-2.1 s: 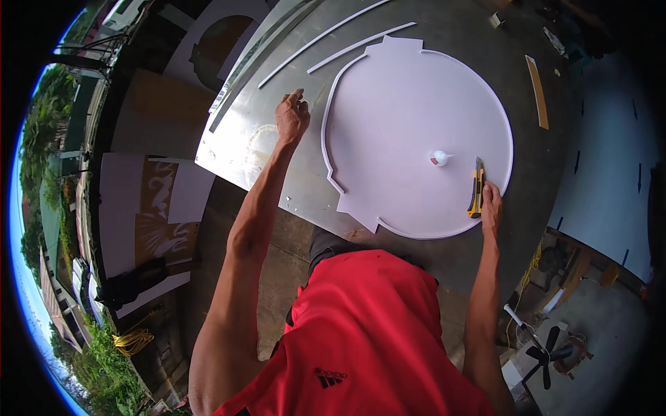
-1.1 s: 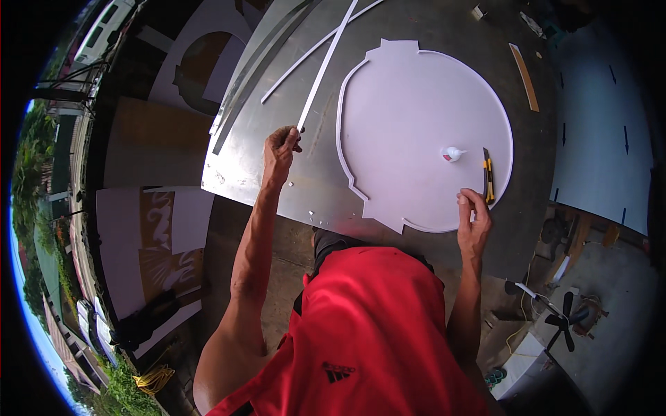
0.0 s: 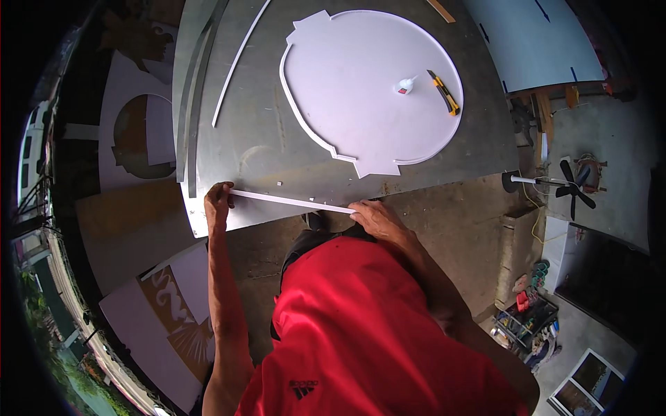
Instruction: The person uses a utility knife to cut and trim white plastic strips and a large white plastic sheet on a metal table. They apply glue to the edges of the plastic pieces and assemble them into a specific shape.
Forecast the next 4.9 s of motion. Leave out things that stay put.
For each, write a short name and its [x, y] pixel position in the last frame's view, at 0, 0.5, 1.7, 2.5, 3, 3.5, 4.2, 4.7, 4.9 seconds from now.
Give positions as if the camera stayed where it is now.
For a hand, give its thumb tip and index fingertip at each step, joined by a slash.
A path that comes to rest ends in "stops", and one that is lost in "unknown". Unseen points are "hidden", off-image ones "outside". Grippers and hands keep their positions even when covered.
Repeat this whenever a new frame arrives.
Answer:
short white plastic strip: [295, 202] [293, 169] [275, 125] [263, 119] stops
long white plastic strip: [240, 50] [240, 50] [225, 88] [241, 62] [263, 164] [330, 204] [319, 204] [216, 275] [202, 259]
left hand: [228, 184]/[233, 184] [212, 141]/[209, 131] [226, 191]/[232, 189] [251, 185]/[259, 170] [181, 138]/[185, 120] [322, 198]/[320, 191] [273, 207]/[296, 190] [153, 280]/[175, 249] [123, 269]/[131, 217]
right hand: [354, 214]/[352, 208] [346, 197]/[346, 186] [313, 169]/[311, 159] [302, 140]/[293, 141] [401, 240]/[395, 239] [399, 266]/[396, 258] [375, 258]/[370, 255] [356, 234]/[353, 228] [396, 202]/[392, 198]

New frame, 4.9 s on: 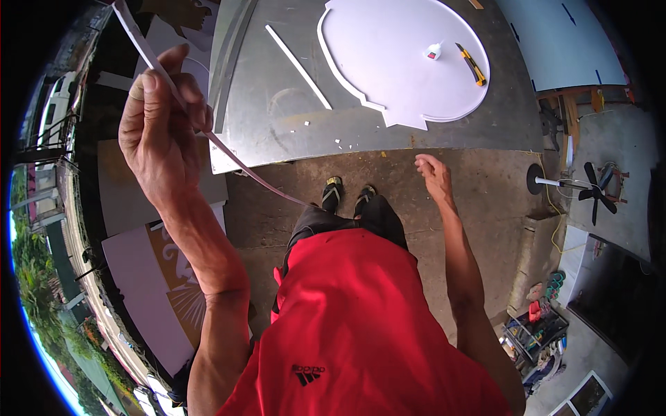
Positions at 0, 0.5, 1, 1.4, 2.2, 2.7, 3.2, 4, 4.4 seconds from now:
short white plastic strip: [298, 67] [298, 67] [298, 67] [298, 67] [298, 67] [298, 67] [298, 67] [369, 101] [450, 214]
long white plastic strip: [213, 139] [143, 171] [138, 195] [201, 208] [217, 179] [227, 166] [227, 166] [231, 166] [237, 161]
left hand: [139, 85]/[169, 49] [47, 146]/[63, 116] [116, 129]/[126, 120] [238, 143]/[236, 140] [279, 146]/[277, 139] [299, 139]/[299, 131] [300, 137]/[302, 127] [297, 138]/[302, 127] [288, 131]/[294, 121]
right hand: [419, 160]/[416, 158] [351, 181]/[357, 148] [304, 140]/[309, 115] [309, 143]/[297, 134] [329, 159]/[322, 149] [343, 160]/[341, 156] [333, 98]/[336, 100] [369, 179]/[372, 183] [398, 255]/[396, 258]

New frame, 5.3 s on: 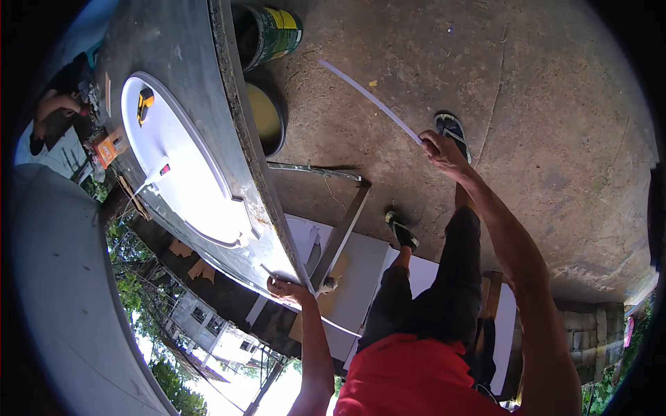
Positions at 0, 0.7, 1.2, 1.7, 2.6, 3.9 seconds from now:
yellow and black utility knife: [144, 105] [144, 105] [144, 105] [144, 105] [197, 175] [312, 264]
left hand: [275, 282]/[270, 277] [279, 288]/[276, 284] [283, 275]/[281, 271] [287, 264]/[279, 263] [282, 260]/[286, 265] [297, 266]/[298, 271]
right hand: [422, 141]/[420, 141] [347, 88]/[345, 92] [338, 33]/[335, 28] [157, 92]/[140, 87] [191, 167]/[189, 135] [328, 267]/[319, 256]

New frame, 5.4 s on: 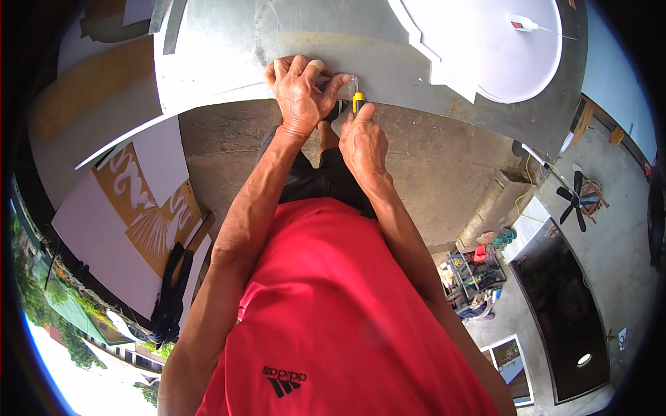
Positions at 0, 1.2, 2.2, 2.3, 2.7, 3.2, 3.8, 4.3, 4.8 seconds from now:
long white plastic strip: [208, 98] [218, 106] [212, 108] [213, 108] [210, 109] [201, 133] [221, 178] [270, 223] [350, 258]
yellow and black utility knife: [358, 103] [370, 103] [362, 105] [360, 106] [358, 110] [377, 62] [363, 43] stops
left hand: [350, 78]/[327, 75] [330, 77]/[325, 73] [339, 88]/[336, 81] [340, 88]/[335, 82] [342, 86]/[333, 83] [328, 93]/[327, 86] [339, 116]/[338, 105] [409, 187]/[403, 184] [356, 280]/[366, 227]
right hand: [343, 120]/[361, 118] [358, 117]/[369, 117] [354, 117]/[368, 117] [351, 118]/[366, 119] [348, 125]/[361, 127] [372, 78]/[388, 61] [387, 120]/[370, 81] [436, 162]/[424, 154] [365, 214]/[366, 171]

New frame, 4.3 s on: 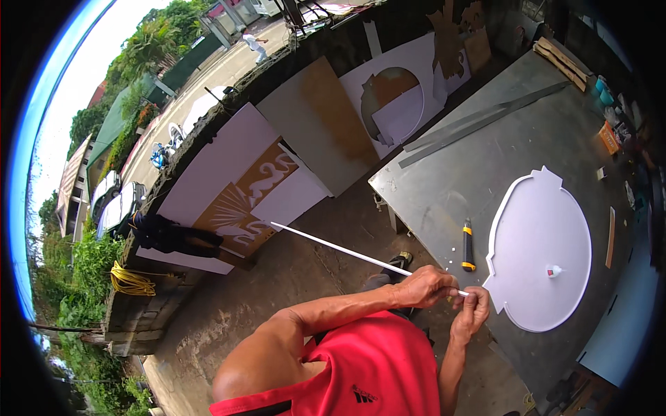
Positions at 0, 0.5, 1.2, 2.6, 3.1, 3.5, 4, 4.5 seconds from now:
long white plastic strip: [375, 261] [449, 246] [469, 316] [442, 336] stops
left hand: [454, 294]/[451, 293] [449, 248]/[454, 250] [493, 269]/[494, 268] [485, 288]/[484, 277] [487, 288]/[486, 277] [487, 284]/[488, 277] [481, 277]/[482, 274] [486, 281]/[483, 276]
right hand: [473, 292]/[467, 293] [424, 294]/[441, 275] [448, 344]/[458, 336] [432, 347]/[438, 341] [430, 342]/[436, 335] [433, 343]/[441, 336] stops

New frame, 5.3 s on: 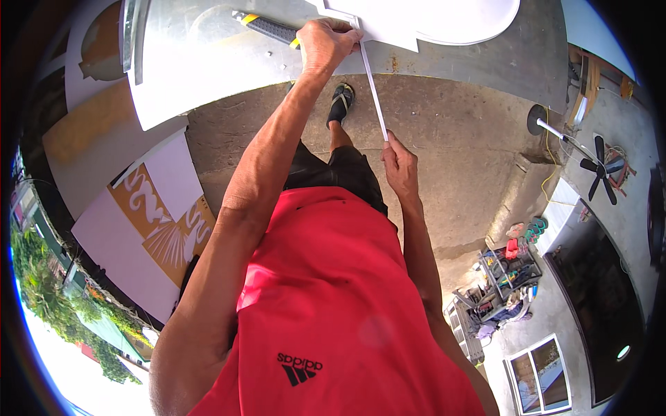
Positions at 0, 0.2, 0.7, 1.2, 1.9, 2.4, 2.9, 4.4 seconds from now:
long white plastic strip: [384, 131] [383, 130] [379, 131] [371, 121] [374, 108] [376, 118] [379, 121] [373, 100]
left hand: [360, 31]/[353, 29] [361, 32]/[354, 30] [356, 33]/[351, 33] [350, 31]/[344, 32] [357, 32]/[351, 33] [357, 32]/[349, 34] [356, 34]/[348, 45] [359, 17]/[366, 14]
right hand: [387, 144]/[386, 128] [385, 144]/[384, 130] [381, 144]/[383, 131] [395, 111]/[394, 99] [368, 31]/[359, 21] [367, 52]/[367, 50] [362, 48]/[367, 45] [361, 52]/[364, 52]

